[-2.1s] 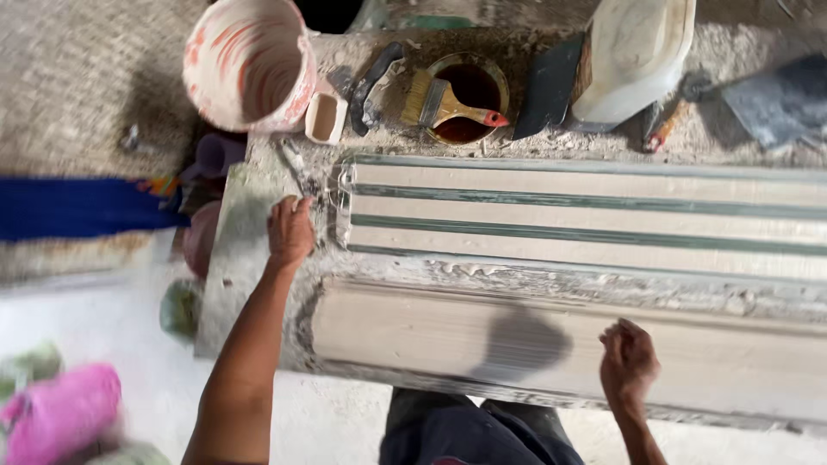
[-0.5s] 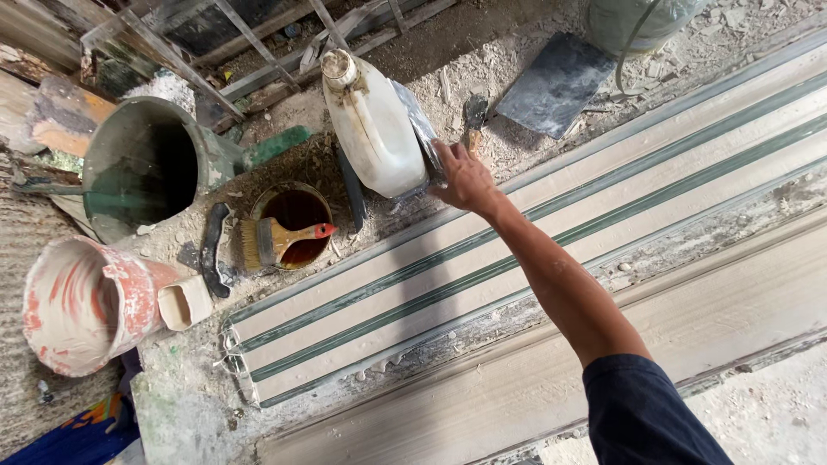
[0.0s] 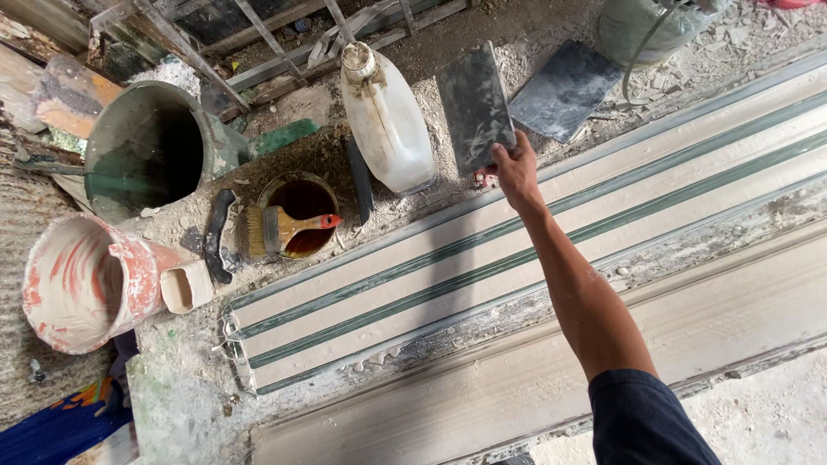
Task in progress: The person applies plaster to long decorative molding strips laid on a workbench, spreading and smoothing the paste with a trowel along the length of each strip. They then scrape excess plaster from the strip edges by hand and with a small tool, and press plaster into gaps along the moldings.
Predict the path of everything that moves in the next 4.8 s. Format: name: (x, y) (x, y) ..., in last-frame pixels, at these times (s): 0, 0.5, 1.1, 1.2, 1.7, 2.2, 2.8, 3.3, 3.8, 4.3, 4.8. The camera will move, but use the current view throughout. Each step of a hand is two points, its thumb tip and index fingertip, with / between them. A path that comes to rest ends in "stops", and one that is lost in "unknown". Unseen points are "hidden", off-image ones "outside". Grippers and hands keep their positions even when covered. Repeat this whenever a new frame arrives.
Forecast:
dark rectangular scraper plate: (474, 108) (524, 139) (334, 322) (275, 368) (180, 406) (182, 424) (193, 409) (183, 430) (188, 383) (204, 397) (208, 369)
small putty knife with plaster-coated handle: hidden hidden outside (201, 450) (191, 424) (195, 425) (182, 434) (188, 432) (189, 447) (189, 444) (189, 439)
right hand: (491, 140)/(495, 125) (507, 194)/(514, 168) (349, 362)/(352, 363) (299, 396)/(306, 393) (204, 420)/(201, 406) (195, 419)/(201, 409) (202, 422)/(211, 406) (199, 431)/(208, 418) (202, 426)/(207, 420) (214, 420)/(222, 412) (222, 402)/(227, 395)

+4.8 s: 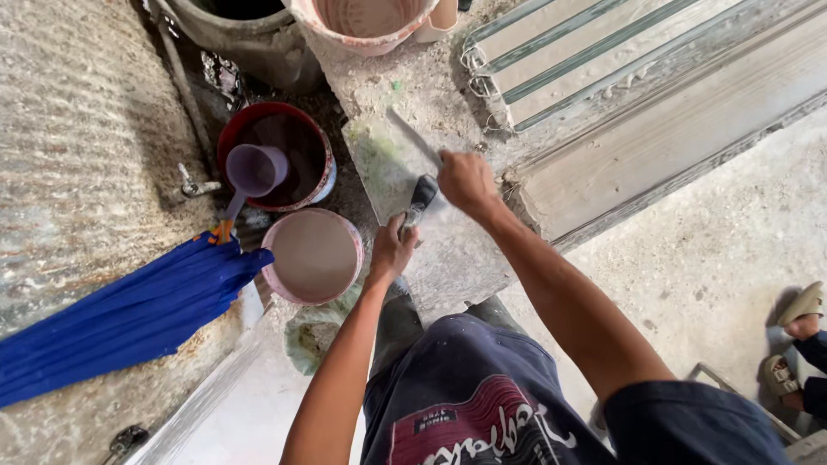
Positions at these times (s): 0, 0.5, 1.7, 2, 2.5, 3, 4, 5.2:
dark rectangular scraper plate: (416, 139) (388, 208) (404, 182) (407, 177) (432, 225) (411, 156) (400, 126) (393, 230)
small putty knife with plaster-coated handle: (415, 209) (418, 206) (407, 229) (402, 233) (321, 285) (323, 271) (323, 294) (321, 310)
left hand: (415, 220)/(407, 208) (410, 223)/(411, 209) (412, 228)/(407, 223) (405, 228)/(401, 222) (317, 303)/(320, 297) (319, 299)/(319, 289) (326, 322)/(328, 316) (327, 335)/(329, 326)
right hand: (441, 168)/(436, 168) (411, 217)/(410, 215) (418, 217)/(417, 206) (417, 211)/(418, 198) (446, 247)/(443, 230) (439, 178)/(431, 168) (431, 138)/(410, 129) (412, 230)/(388, 213)

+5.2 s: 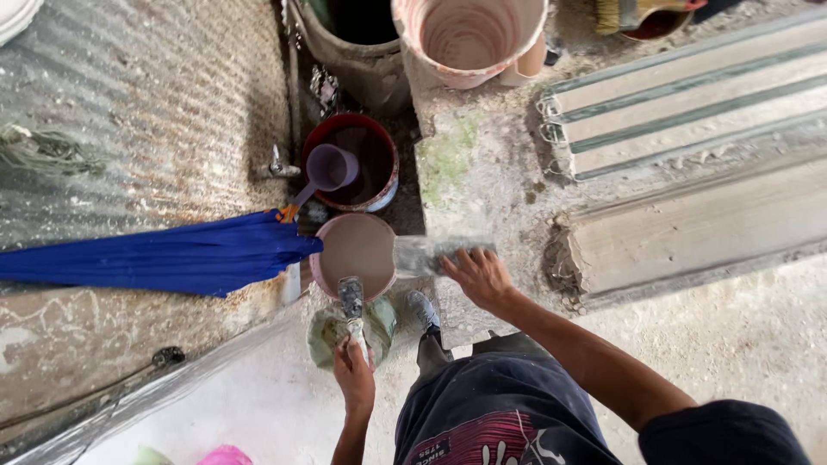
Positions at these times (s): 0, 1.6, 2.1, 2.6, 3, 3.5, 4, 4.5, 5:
dark rectangular scraper plate: (439, 256) outside outside outside outside outside outside hidden hidden
small putty knife with plaster-coated handle: (353, 315) (570, 182) (558, 194) (546, 205) (674, 232) (716, 251) (720, 230) (725, 192) (665, 164)
left hand: (352, 341)/(355, 333) (584, 215)/(572, 229) (578, 219)/(560, 223) (612, 240)/(588, 235) (642, 280)/(622, 258) (597, 270)/(579, 253) (597, 228)/(577, 215) (562, 268)/(540, 256) (522, 339)/(503, 332)
right hand: (457, 260)/(439, 239) outside outside (778, 45)/(794, 44) (712, 226)/(678, 237) (715, 269)/(705, 253) (719, 256)/(702, 241) (725, 200)/(720, 189) (688, 170)/(679, 162)

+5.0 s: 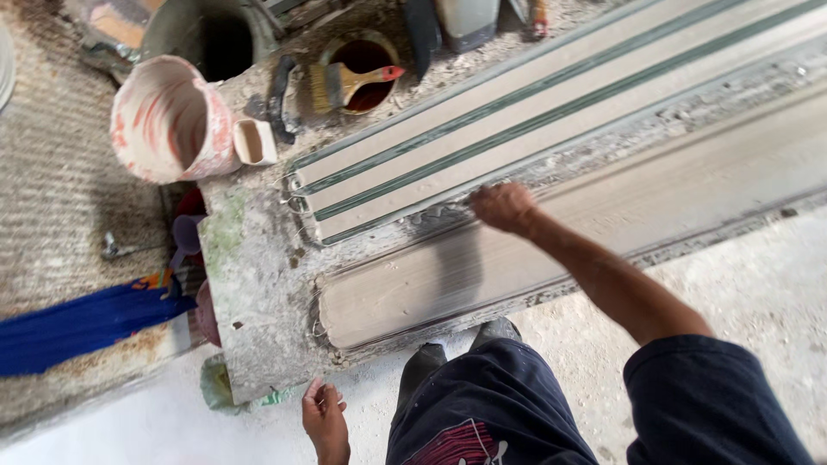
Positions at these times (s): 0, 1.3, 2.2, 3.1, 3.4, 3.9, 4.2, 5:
small putty knife with plaster-coated handle: (463, 204) (446, 208) (377, 225) (257, 322) (264, 315) (257, 308) (240, 353) (328, 371)
left hand: (329, 387)/(321, 380) (349, 360)/(340, 354) (342, 380)/(334, 376) (267, 419)/(265, 415) (272, 412)/(273, 407) (263, 406)/(264, 400) (265, 403)/(266, 399) (267, 387)/(276, 398)
right hand: (482, 209)/(478, 200) (471, 212)/(457, 206) (389, 227)/(388, 223) (259, 327)/(249, 316) (265, 317)/(271, 306) (274, 305)/(265, 304) (244, 332)/(251, 339) (337, 388)/(338, 361)

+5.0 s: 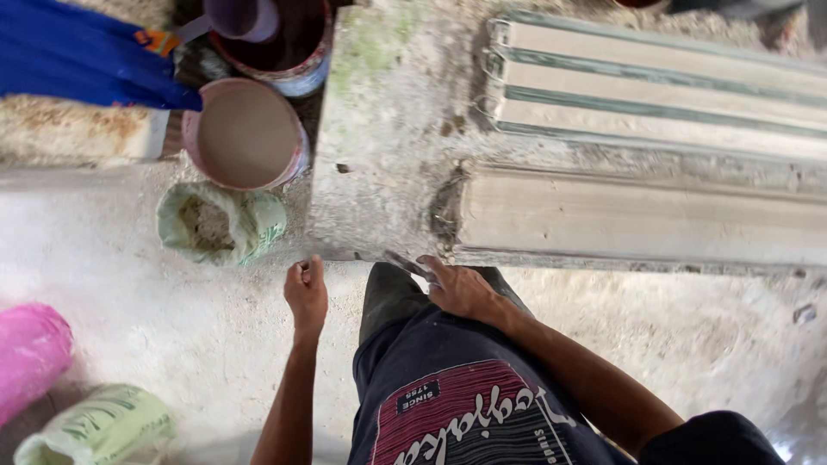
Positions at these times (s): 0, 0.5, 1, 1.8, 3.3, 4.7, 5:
small putty knife with plaster-coated handle: (416, 269) (486, 265) (448, 253) (435, 255) (450, 282) (455, 251) (434, 244)
left hand: (316, 258)/(315, 273) (374, 247)/(368, 252) (389, 272)/(380, 268) (411, 256)/(402, 248) (349, 241)/(345, 232) (414, 254)/(409, 251) (417, 260)/(412, 254)
right hand: (428, 289)/(426, 262) (497, 275)/(485, 260) (459, 268)/(452, 249) (445, 268)/(438, 250) (437, 286)/(437, 287) (467, 264)/(461, 246) (457, 262)/(448, 237)

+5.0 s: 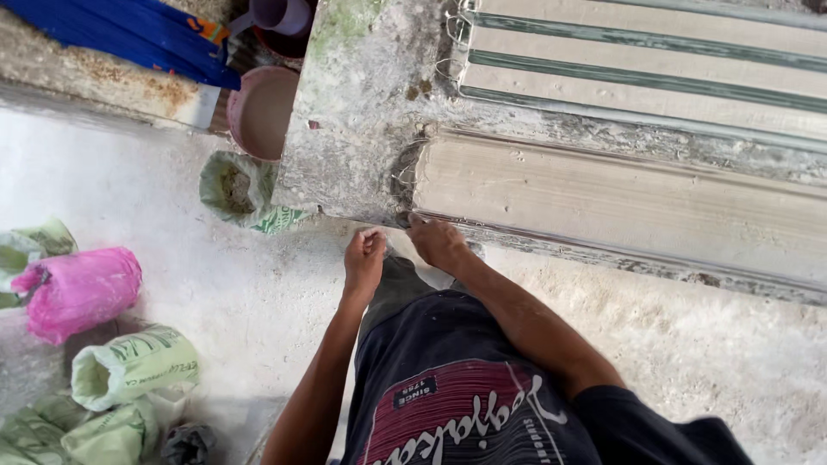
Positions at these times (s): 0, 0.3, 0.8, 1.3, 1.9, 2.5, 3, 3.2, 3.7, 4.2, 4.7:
small putty knife with plaster-coated handle: (410, 221) (440, 224) (423, 223) (442, 221) (455, 254) (454, 266) (493, 260) (588, 285) (487, 256) (522, 271) (652, 289)
left hand: (382, 229)/(382, 225) (378, 228)/(380, 227) (386, 232)/(383, 228) (396, 222)/(393, 217) (437, 200)/(432, 179) (414, 216)/(457, 188) (412, 219)/(454, 189) (414, 229)/(456, 188) (416, 230)/(455, 184) (487, 226)/(511, 178) (492, 250)/(517, 193)
right hand: (430, 242)/(427, 217) (448, 231)/(449, 218) (444, 231)/(441, 219) (443, 224)/(429, 204) (444, 260)/(437, 245) (482, 256)/(470, 256) (556, 251)/(558, 252) (644, 267)/(620, 258) (536, 246)/(528, 243) (600, 254)/(581, 246) (717, 284)/(685, 277)

